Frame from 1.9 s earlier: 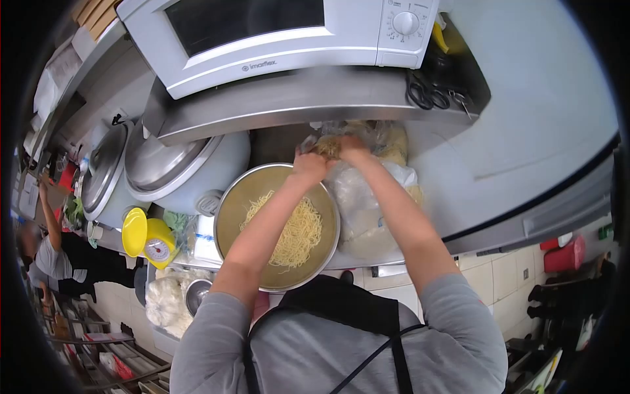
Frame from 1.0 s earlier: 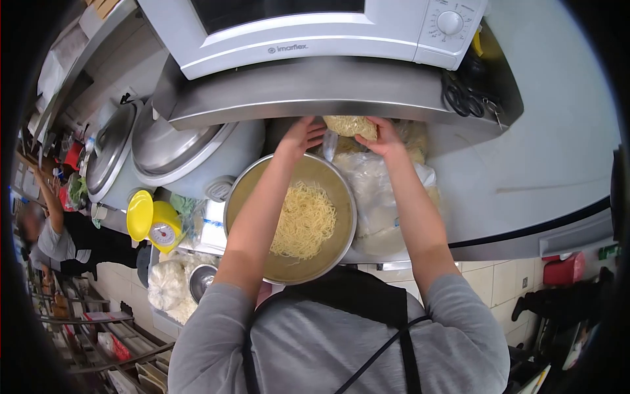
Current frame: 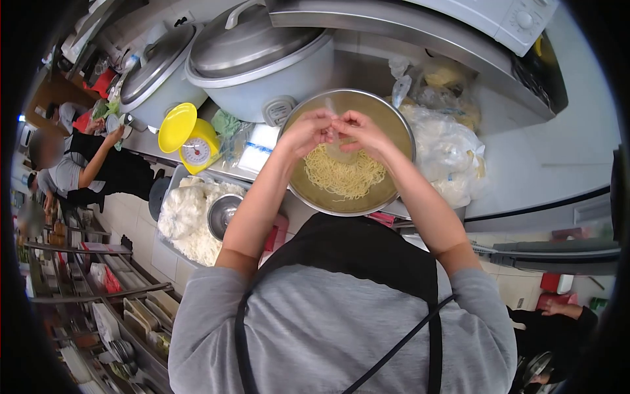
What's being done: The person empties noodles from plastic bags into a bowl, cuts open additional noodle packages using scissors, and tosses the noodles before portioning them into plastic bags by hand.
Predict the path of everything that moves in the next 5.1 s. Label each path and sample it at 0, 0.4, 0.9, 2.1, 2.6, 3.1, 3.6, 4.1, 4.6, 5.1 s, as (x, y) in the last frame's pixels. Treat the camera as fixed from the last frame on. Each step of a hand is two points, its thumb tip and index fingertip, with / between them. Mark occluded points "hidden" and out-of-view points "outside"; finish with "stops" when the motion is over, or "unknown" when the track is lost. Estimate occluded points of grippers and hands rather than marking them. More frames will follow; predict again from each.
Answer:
small clear bag of noodles: (340, 144) (339, 140) (343, 132) (327, 137) (325, 136) (324, 135) (323, 137) (320, 139) (194, 119) (159, 126)
handful of yellow noodles: hidden hidden hidden (377, 84) (336, 67) (300, 56) hidden hidden hidden hidden
left hand: (336, 117)/(335, 121) (329, 106)/(324, 119) (315, 116)/(318, 113) (306, 119)/(316, 109) unknown
right hand: (335, 128)/(340, 130) (348, 118)/(354, 121) (363, 116)/(369, 109) (393, 56)/(386, 45) unknown

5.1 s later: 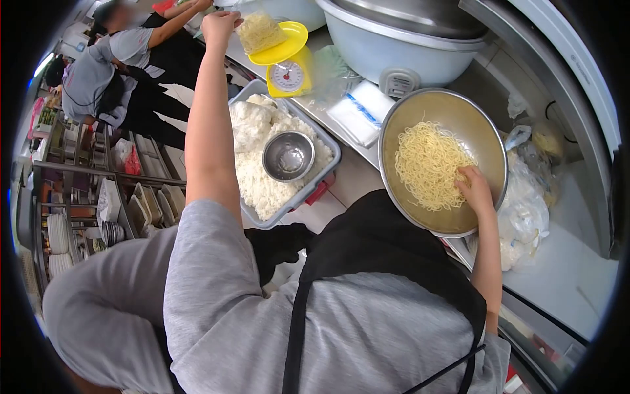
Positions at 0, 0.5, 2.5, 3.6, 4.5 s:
small clear bag of noodles: (260, 33) (258, 35) hidden (269, 48) (505, 90)
left hand: (238, 13)/(238, 17) (238, 15)/(232, 16) (267, 33)/(273, 30) (269, 66)/(271, 56) (492, 59)/(495, 61)
right hand: (459, 183)/(461, 171) (458, 184)/(461, 171) (463, 180)/(464, 169) (461, 180)/(463, 170) (534, 155)/(534, 151)

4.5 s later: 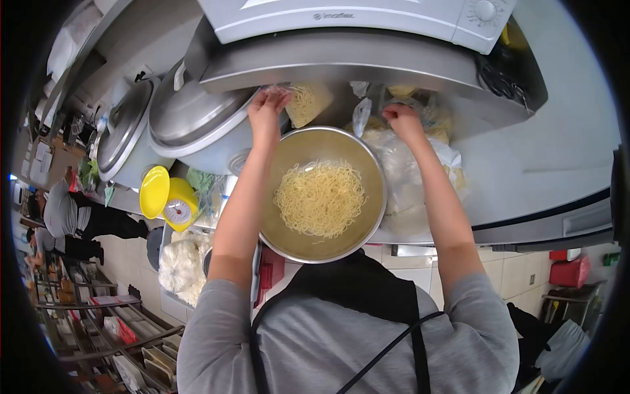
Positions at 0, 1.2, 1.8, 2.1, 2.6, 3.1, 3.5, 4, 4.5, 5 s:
small clear bag of noodles with blue print: hidden (372, 113) (298, 181) (297, 181) (298, 185) (307, 185) (274, 181) (289, 195) stops
large crumpled clear plastic bag: (402, 106) hidden (314, 164) stops
handful of yellow noodles: hidden hidden hidden hidden hidden hidden (330, 188) (333, 138) (307, 139) (301, 128)
left hand: (275, 93)/(278, 91) (319, 127)/(317, 122) (291, 180)/(292, 160) (274, 158)/(263, 155) (277, 172)/(279, 169) (284, 171)/(291, 160) (264, 154)/(278, 133) (260, 176)/(269, 171) (262, 180)/(271, 161) (266, 191)/(275, 167)
right hand: (384, 117)/(383, 114) (393, 105)/(384, 103) (309, 164)/(312, 153) (306, 152)/(303, 146) (317, 162)/(314, 161) (316, 170)/(317, 171) (334, 188)/(326, 181) (343, 122)/(335, 111) (322, 109)/(317, 100) (311, 81)/(299, 74)

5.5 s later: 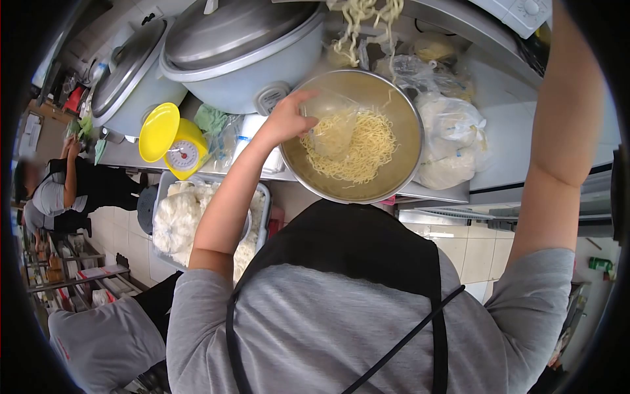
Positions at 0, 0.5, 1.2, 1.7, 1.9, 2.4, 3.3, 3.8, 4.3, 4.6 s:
small clear bag of noodles with blue print: (333, 129) (331, 129) (329, 134) (330, 134) (331, 134) (163, 121) (152, 131) (151, 136) (154, 132) (155, 127)
handful of yellow noodles: (365, 48) (318, 62) hidden hidden hidden hidden hidden hidden hidden hidden

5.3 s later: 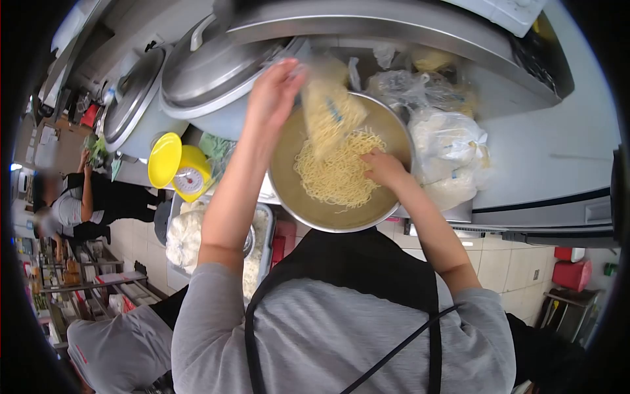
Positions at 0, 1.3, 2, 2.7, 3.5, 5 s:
small clear bag of noodles with blue print: (330, 110) hidden (352, 61) stops
small clear bag of noodles: hidden (386, 87) (402, 96) (462, 98) (476, 123) (311, 149)
large crumpled clear plastic bag: (404, 89) (413, 87) (418, 83) (451, 85) (449, 90) (377, 74)
left hand: (284, 65)/(287, 60) (379, 57)/(375, 50) (415, 70)/(412, 62) (439, 77)/(438, 74) (388, 71)/(378, 55) (288, 128)/(299, 122)
right hand: (368, 175)/(363, 159) (414, 52)/(416, 41) (389, 80)/(389, 75) (474, 97)/(467, 87) (490, 124)/(470, 105) (337, 110)/(334, 103)

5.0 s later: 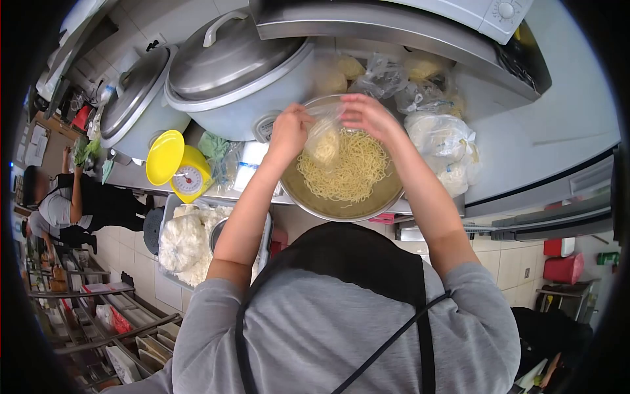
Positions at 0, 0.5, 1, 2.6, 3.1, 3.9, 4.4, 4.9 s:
small clear bag of noodles: (324, 141) (320, 133) (322, 145) (317, 149) (317, 150) (315, 156) (312, 148) (319, 147)
handful of yellow noodles: hidden (363, 149) (384, 69) (360, 57) (328, 46) hidden hidden hidden
left hand: (300, 122)/(310, 118) (298, 122)/(307, 106) (303, 137)/(306, 114) (299, 138)/(304, 115) (302, 140)/(306, 115) (299, 148)/(305, 118) (294, 146)/(296, 117) (306, 125)/(304, 124)
right hand: (345, 108)/(341, 102) (375, 134)/(364, 131) (418, 22)/(398, 19) outside outside (306, 134)/(301, 131) (331, 129)/(333, 124) (306, 116)/(310, 114)

